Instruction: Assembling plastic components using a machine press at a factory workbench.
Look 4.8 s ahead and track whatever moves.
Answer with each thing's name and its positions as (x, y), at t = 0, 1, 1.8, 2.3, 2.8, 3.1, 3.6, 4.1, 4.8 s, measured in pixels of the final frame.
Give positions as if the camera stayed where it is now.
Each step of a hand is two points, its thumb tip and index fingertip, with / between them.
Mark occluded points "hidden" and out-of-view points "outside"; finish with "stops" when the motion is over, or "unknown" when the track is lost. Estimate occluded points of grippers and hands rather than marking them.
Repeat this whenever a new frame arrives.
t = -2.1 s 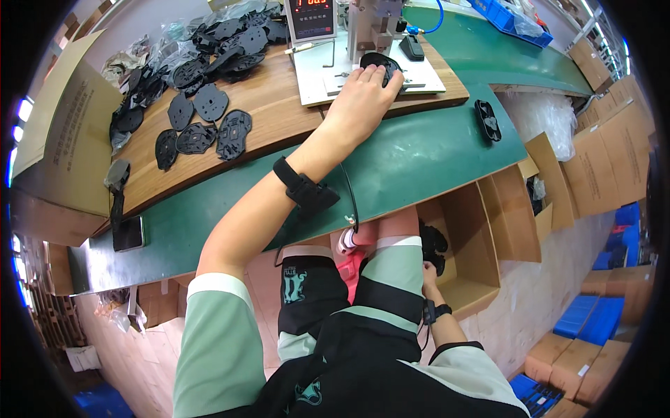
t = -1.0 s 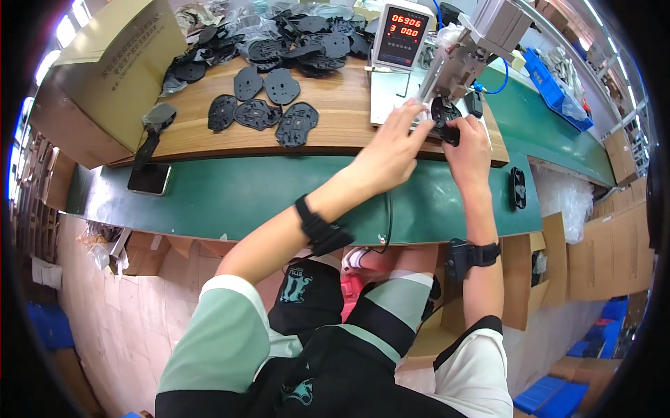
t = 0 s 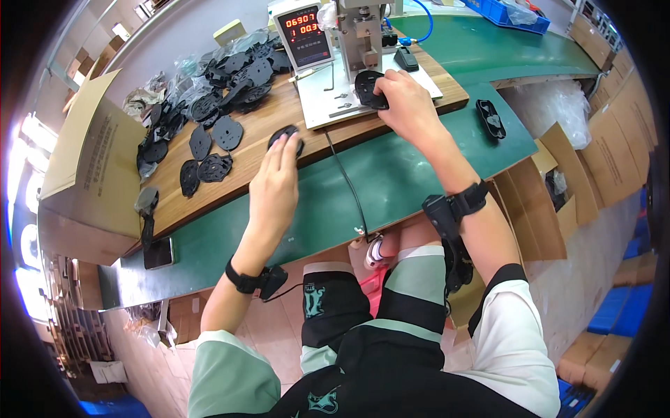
black plastic oval plate: (372, 89) (455, 269) hidden hidden hidden hidden hidden hidden hidden
black plastic oval plate: (286, 142) (370, 84) (373, 86) (374, 88) (381, 92) (374, 91) (375, 90) (372, 89) (480, 238)
black plastic oval plate: (215, 167) (215, 167) (215, 167) (215, 167) (215, 167) (215, 167) (234, 174) (239, 168) (370, 86)
left hand: (286, 165)/(291, 135) (378, 112)/(389, 89) (373, 111)/(382, 88) (375, 115)/(378, 75) (342, 129)/(345, 83) (245, 184)/(223, 161) (233, 200)/(235, 176) (239, 197)/(241, 164) (370, 112)/(386, 89)
right hand: (385, 104)/(381, 93) (448, 279)/(451, 273) (443, 242)/(439, 238) (391, 120)/(384, 87) (392, 107)/(385, 88) (388, 109)/(381, 90) (388, 110)/(382, 91) (388, 108)/(381, 90) (480, 247)/(482, 235)

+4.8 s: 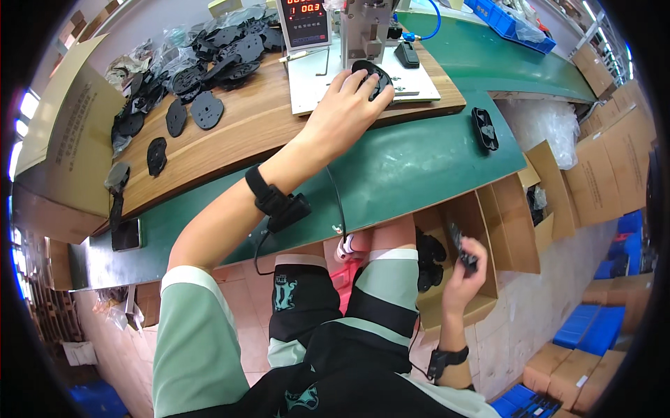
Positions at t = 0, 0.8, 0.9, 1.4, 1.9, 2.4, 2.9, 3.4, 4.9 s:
black plastic oval plate: (372, 77) (366, 75) (375, 73) (366, 77) (366, 78) (362, 81) (365, 82) (402, 205) hidden
black plastic oval plate: (156, 156) (156, 156) (156, 156) (156, 156) (156, 156) (150, 157) (177, 169) (334, 106) (371, 76)
left hand: (364, 105)/(386, 83) (365, 100)/(382, 79) (369, 100)/(386, 79) (363, 100)/(380, 80) (368, 100)/(375, 64) (176, 167)/(162, 148) (186, 196)/(182, 172) (332, 134)/(357, 114) (374, 104)/(392, 90)
right hand: (460, 257)/(464, 245) (412, 269)/(409, 270) (413, 268)/(409, 269) (409, 232)/(405, 227) (381, 102)/(374, 81) (377, 101)/(371, 87) (379, 101)/(371, 87) (414, 210)/(415, 205) (410, 267)/(401, 269)

